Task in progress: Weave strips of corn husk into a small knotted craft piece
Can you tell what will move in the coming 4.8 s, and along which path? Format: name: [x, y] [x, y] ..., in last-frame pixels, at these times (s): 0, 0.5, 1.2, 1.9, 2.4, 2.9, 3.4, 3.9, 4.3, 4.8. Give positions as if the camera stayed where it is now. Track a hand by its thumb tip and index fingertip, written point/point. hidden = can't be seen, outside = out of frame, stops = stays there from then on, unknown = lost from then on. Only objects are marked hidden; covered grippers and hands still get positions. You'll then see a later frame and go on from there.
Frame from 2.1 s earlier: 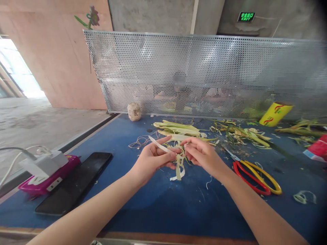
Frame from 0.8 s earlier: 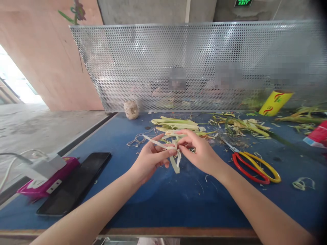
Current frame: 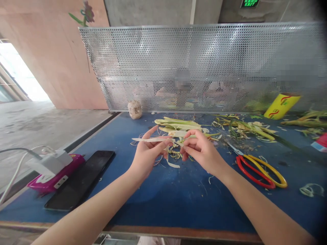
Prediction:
woven pale corn husk strips: [173, 144] [174, 146] [173, 147] [174, 147] [175, 147] [178, 149] [180, 147] [176, 149] stops
left hand: [171, 141]/[159, 127] [171, 141]/[159, 127] [171, 141]/[161, 128] [174, 145]/[151, 129] [171, 143]/[154, 128] [181, 154]/[162, 134] [179, 152]/[164, 130] [179, 148]/[164, 127] [180, 150]/[163, 126] [183, 151]/[167, 128]
right hand: [183, 148]/[183, 140] [176, 149]/[180, 143] [174, 163]/[168, 155] [174, 151]/[168, 141] [176, 145]/[178, 152] [179, 143]/[179, 147] [184, 137]/[182, 146] [178, 143]/[176, 146] [178, 145]/[177, 147] [181, 142]/[182, 143]

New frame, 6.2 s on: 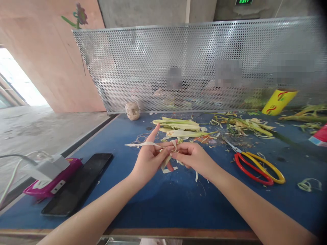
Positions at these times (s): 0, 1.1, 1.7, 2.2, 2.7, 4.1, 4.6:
left hand: [175, 147]/[166, 127] [171, 145]/[155, 126] [177, 158]/[162, 127] [177, 152]/[164, 131] [177, 153]/[163, 133] [173, 151]/[163, 132] [176, 155]/[166, 134]
right hand: [170, 153]/[169, 157] [179, 142]/[180, 151] [179, 145]/[179, 149] [176, 147]/[177, 158] [177, 148]/[178, 151] [177, 143]/[184, 152] [177, 144]/[182, 151]

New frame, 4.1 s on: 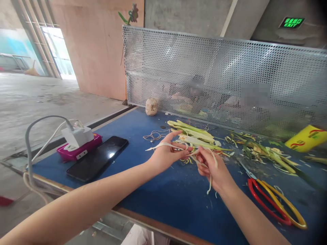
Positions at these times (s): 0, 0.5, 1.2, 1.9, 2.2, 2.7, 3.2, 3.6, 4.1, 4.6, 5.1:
woven pale corn husk strips: [192, 154] [193, 154] [188, 156] [184, 159] [188, 161] [187, 162] [188, 159] [188, 156] [190, 160] [184, 164] [192, 165]
left hand: [191, 154]/[182, 133] [192, 158]/[183, 136] [191, 161]/[184, 140] [190, 166]/[180, 137] [195, 172]/[175, 139] [196, 174]/[172, 141] [196, 165]/[175, 138] [197, 164]/[171, 143] [201, 176]/[190, 152] [200, 177]/[198, 167] [198, 178]/[188, 154]
right hand: [196, 148]/[199, 158] [194, 148]/[196, 157] [188, 154]/[191, 169] [199, 166]/[184, 159] [201, 162]/[186, 157] [192, 162]/[185, 157] [191, 152]/[191, 166] [193, 151]/[192, 154] [191, 159]/[182, 166] [190, 164]/[184, 167] [194, 155]/[188, 160]

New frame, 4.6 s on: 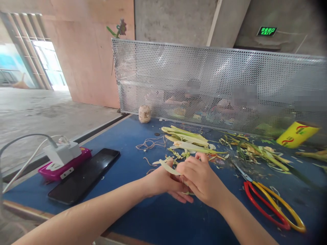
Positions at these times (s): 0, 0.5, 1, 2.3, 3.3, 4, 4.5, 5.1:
woven pale corn husk strips: [178, 174] [186, 174] [186, 176] [185, 180] [182, 176] [180, 178] [180, 174] [179, 174]
left hand: [194, 188]/[193, 176] [192, 188]/[182, 162] [194, 185]/[172, 155] [197, 190]/[175, 153] [190, 172]/[171, 156] [186, 175]/[175, 155] [186, 173]/[175, 159] [182, 173]/[186, 176]
right hand: [184, 173]/[178, 177] [187, 164]/[182, 170] [184, 166]/[179, 172] [182, 166]/[184, 173] [188, 169]/[185, 173] [185, 174]/[185, 180] [187, 177]/[182, 174] [188, 183]/[178, 179]

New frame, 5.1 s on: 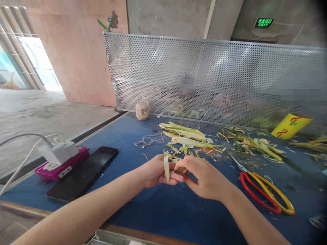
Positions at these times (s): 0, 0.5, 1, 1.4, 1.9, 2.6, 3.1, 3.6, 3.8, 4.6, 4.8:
woven pale corn husk strips: [176, 168] [178, 166] [177, 164] [174, 162] [172, 161] [176, 166] [176, 169] [176, 163] [174, 160] [172, 156] [169, 154]
left hand: [180, 167]/[183, 169] [180, 164]/[184, 166] [184, 165]/[175, 153] [180, 165]/[174, 154] [179, 163]/[183, 167] [180, 162]/[177, 156] [183, 165]/[175, 156] [181, 160]/[182, 159] [181, 158]/[179, 156] [171, 145]/[175, 146] [167, 143]/[169, 142]
right hand: [185, 176]/[176, 173] [188, 165]/[184, 164] [189, 171]/[183, 171] [185, 179]/[179, 183] [185, 176]/[176, 175] [188, 168]/[180, 168] [187, 173]/[178, 171] [182, 171]/[176, 172] [181, 175]/[173, 175] [181, 180]/[181, 189] [180, 192]/[183, 202]

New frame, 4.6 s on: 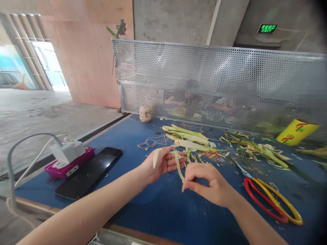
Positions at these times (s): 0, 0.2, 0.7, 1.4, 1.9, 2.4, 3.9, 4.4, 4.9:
woven pale corn husk strips: [176, 159] [173, 157] [180, 164] [183, 178] [183, 165] [180, 164] [185, 165] stops
left hand: [174, 147]/[178, 148] [171, 146]/[172, 145] [182, 152]/[175, 143] [193, 174]/[171, 144] [191, 164]/[172, 144] [185, 157]/[168, 138] [188, 166]/[180, 136] [194, 174]/[177, 135] [195, 180]/[171, 133]
right hand: [185, 183]/[185, 191] [184, 195]/[186, 205] [193, 160]/[191, 172] [182, 162]/[182, 166] [190, 153]/[185, 159] [189, 160]/[186, 164] [182, 162]/[181, 164] [185, 161]/[184, 161] [190, 157]/[189, 163]

